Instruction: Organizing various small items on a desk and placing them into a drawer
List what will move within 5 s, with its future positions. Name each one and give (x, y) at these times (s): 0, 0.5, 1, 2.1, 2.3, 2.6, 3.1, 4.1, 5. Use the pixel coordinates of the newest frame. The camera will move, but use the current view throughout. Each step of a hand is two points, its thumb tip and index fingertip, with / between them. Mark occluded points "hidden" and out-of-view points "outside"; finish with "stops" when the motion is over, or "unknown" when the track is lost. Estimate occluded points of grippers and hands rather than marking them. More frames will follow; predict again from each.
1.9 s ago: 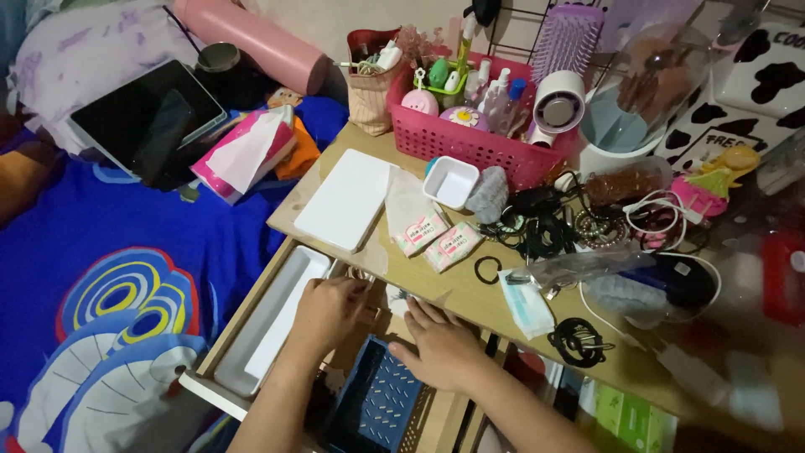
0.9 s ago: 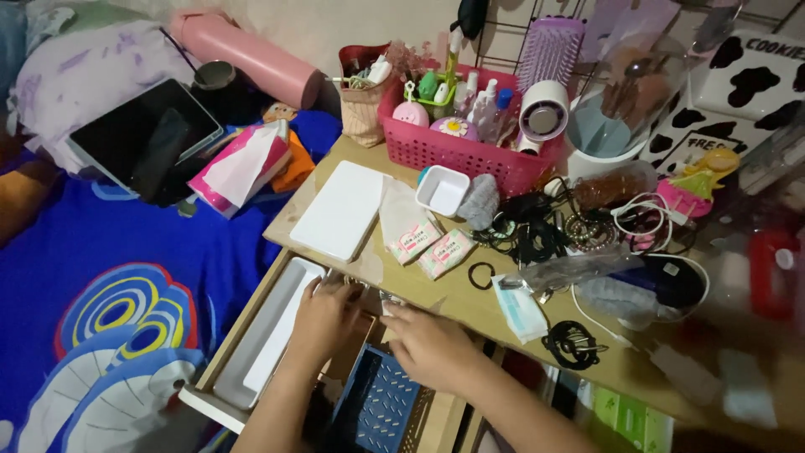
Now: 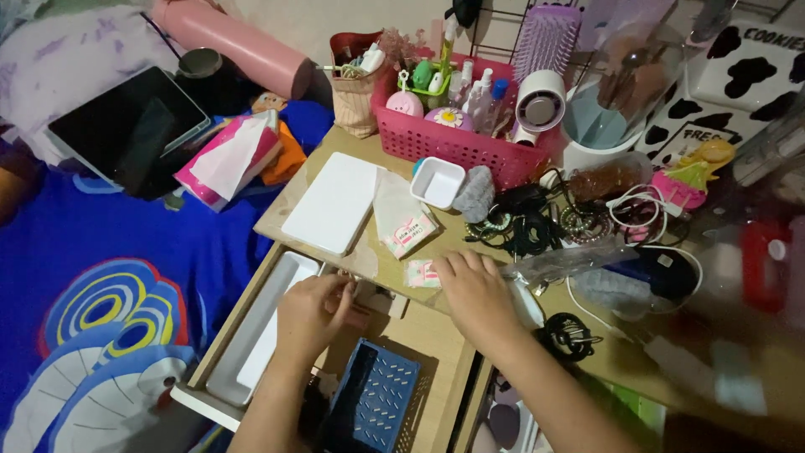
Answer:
blue perforated basket: (371, 399) (371, 399) (371, 399) (371, 399) (371, 399) (371, 399) (384, 403) (393, 395) (396, 411)
long white tray: (258, 327) (258, 327) (258, 327) (269, 309) (270, 309) (274, 313) (277, 317) (275, 325) (275, 325)
small pink and white tissue packet: (428, 273) (440, 258) stops
left hand: (348, 290)/(351, 284) (356, 297)/(357, 289) (356, 289)/(357, 287) (285, 333)/(282, 340) (284, 332)/(276, 350) (285, 333)/(277, 349) (299, 333)/(280, 332) (346, 375)/(336, 391) (320, 337)/(342, 320)
right hand: (455, 284)/(437, 271) (412, 316)/(401, 303) (426, 369)/(394, 346) (454, 370)/(439, 337) (456, 373)/(442, 340) (443, 393)/(426, 349) (437, 395)/(414, 348) (437, 380)/(421, 359) (443, 391)/(426, 384)

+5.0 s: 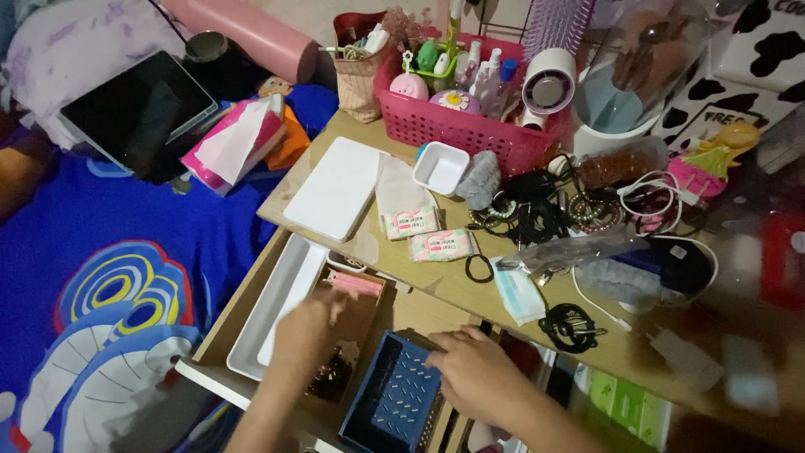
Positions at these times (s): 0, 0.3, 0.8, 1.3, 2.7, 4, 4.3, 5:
blue perforated basket: (394, 395) (395, 395) (394, 393) (393, 394) (389, 397) (394, 416) (409, 405) (385, 409)
shallow brown cardboard box: (342, 332) (340, 334) (340, 330) (328, 335) stops
left hand: (322, 320)/(344, 303) (315, 298)/(339, 265) (366, 324)/(356, 335) (351, 345)/(342, 357) (343, 366)/(338, 350) (405, 395)/(399, 370) (428, 380)/(434, 339) (522, 235)/(523, 198)
right hand: (442, 378)/(425, 370) (438, 380)/(419, 361) (440, 390)/(418, 363) (436, 391)/(417, 362) outside (418, 424)/(408, 382) (419, 420)/(413, 372) (595, 205)/(598, 182)

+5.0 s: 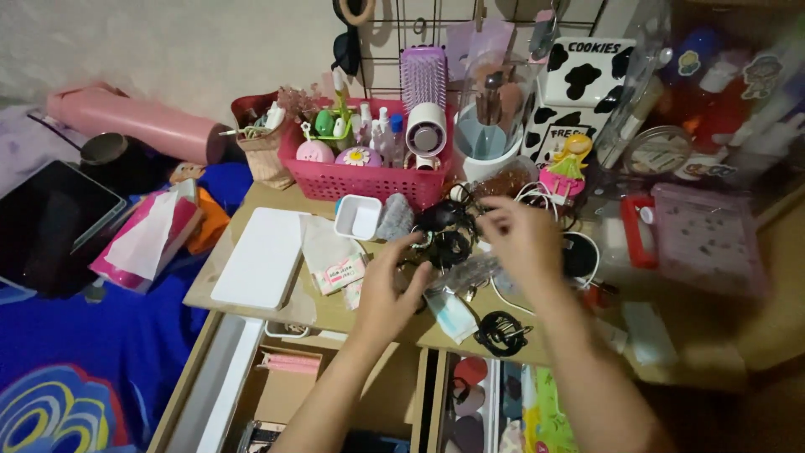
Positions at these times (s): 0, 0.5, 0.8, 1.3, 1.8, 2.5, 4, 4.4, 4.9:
bunch of black hair ties: (448, 247) (421, 254) (351, 314) (189, 415) outside outside stops
bundle of black hair bands: hidden (432, 247) (432, 247) (432, 247) (432, 247) (432, 247) (415, 238) (322, 296) (195, 402)
left hand: (429, 265)/(422, 233) (408, 270)/(416, 263) (329, 329)/(336, 322) (180, 429)/(177, 405) outside outside (411, 237)/(411, 221) (315, 303)/(311, 298) (184, 409)/(183, 387)
right hand: (482, 225)/(479, 206) (443, 270)/(443, 251) (356, 319)/(348, 296) (190, 425)/(188, 404) outside/(194, 451) outside (437, 220)/(427, 222) (336, 309)/(333, 279) (215, 415)/(206, 389)

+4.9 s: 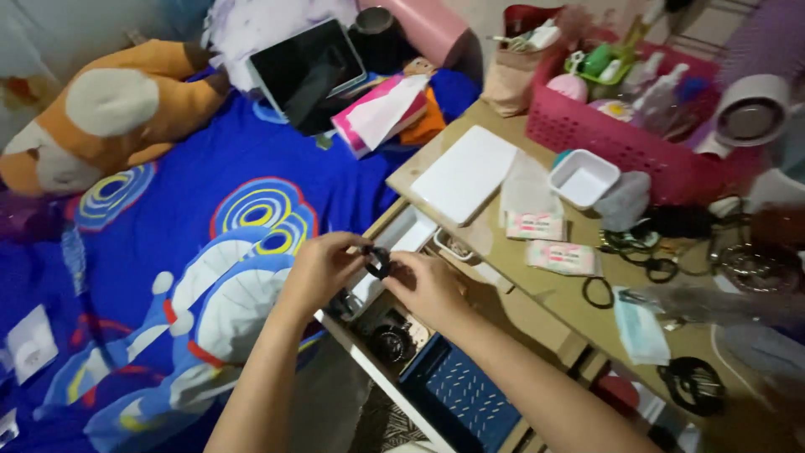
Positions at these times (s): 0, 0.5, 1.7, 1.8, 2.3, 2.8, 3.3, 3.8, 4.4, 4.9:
bundle of black hair bands: (376, 262) (357, 285) (347, 294) stops
small black hair tie: (660, 269) (660, 269) (660, 269) (660, 269) (676, 256) (592, 284) (432, 285) (357, 281) (384, 285) (417, 290)
left hand: (367, 262)/(373, 245) (344, 286)/(345, 273) (516, 296)/(524, 278) (585, 300)/(604, 286) (636, 277)/(666, 249) (578, 290)/(582, 289) (418, 277)/(432, 290) (363, 277)/(361, 276) (441, 268)/(449, 252) (624, 227)/(654, 196)
right hand: (383, 281)/(384, 257) (365, 294)/(368, 287) (621, 278)/(609, 253) (674, 276)/(661, 266) (689, 281)/(669, 259) (607, 293)/(583, 273) (441, 287)/(427, 295) (414, 320)/(403, 311) (507, 291)/(492, 275) (666, 239)/(664, 201)

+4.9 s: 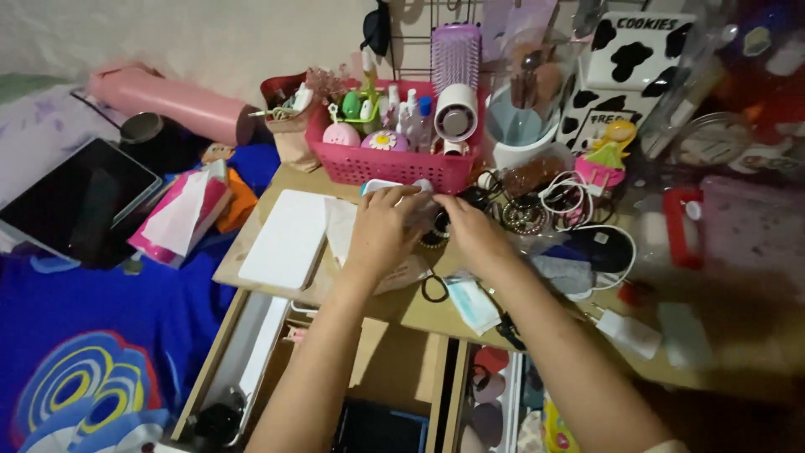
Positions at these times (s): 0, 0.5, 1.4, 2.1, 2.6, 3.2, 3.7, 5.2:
thin black hair tie: (440, 223) (448, 224) (231, 363) (248, 373) (253, 375) (260, 379) stops
black cable: (485, 199) (485, 199) (485, 199) (485, 199) (470, 200) (473, 208) (527, 149) (475, 216)
left hand: (420, 231)/(427, 199) (431, 220)/(427, 205) (228, 371)/(222, 373) (228, 382)/(230, 390) (267, 365)/(247, 370) (454, 249)/(450, 194) (480, 228)/(473, 185) (448, 198)/(462, 165)
right hand: (454, 226)/(439, 198) (464, 222)/(452, 204) (355, 341)/(331, 318) (421, 257)/(417, 242) (462, 212)/(449, 201) (478, 209)/(471, 207) (542, 155)/(525, 145) (599, 239)/(635, 268)

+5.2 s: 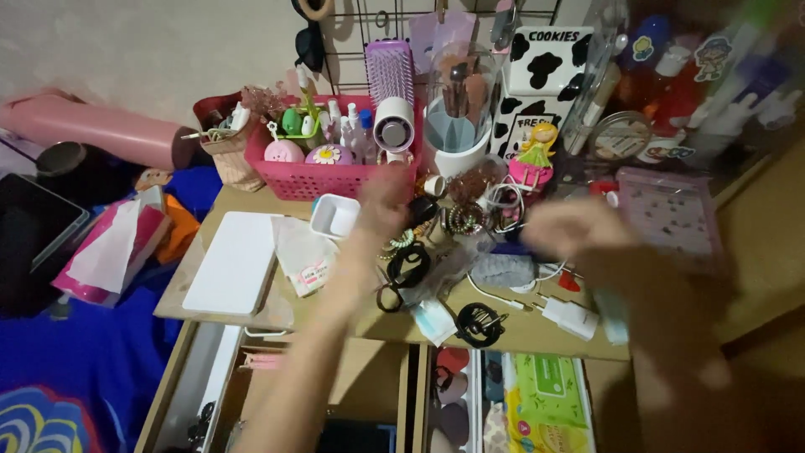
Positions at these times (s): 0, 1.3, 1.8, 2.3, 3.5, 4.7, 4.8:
black cable: (421, 220) (342, 229) (373, 247) (447, 263) (463, 286) (411, 240) (428, 241)
left hand: (394, 205)/(404, 172) (286, 190)/(324, 199) (342, 217)/(369, 226) (432, 246)/(430, 271) (451, 280)/(448, 316) (419, 244)/(442, 248) (436, 250)/(453, 246)
right hand: (527, 232)/(559, 255) (504, 258)/(489, 236) (540, 228)/(523, 216) (539, 256)/(531, 248) (482, 286)/(477, 307) (437, 320)/(445, 342) (430, 321)/(449, 346)

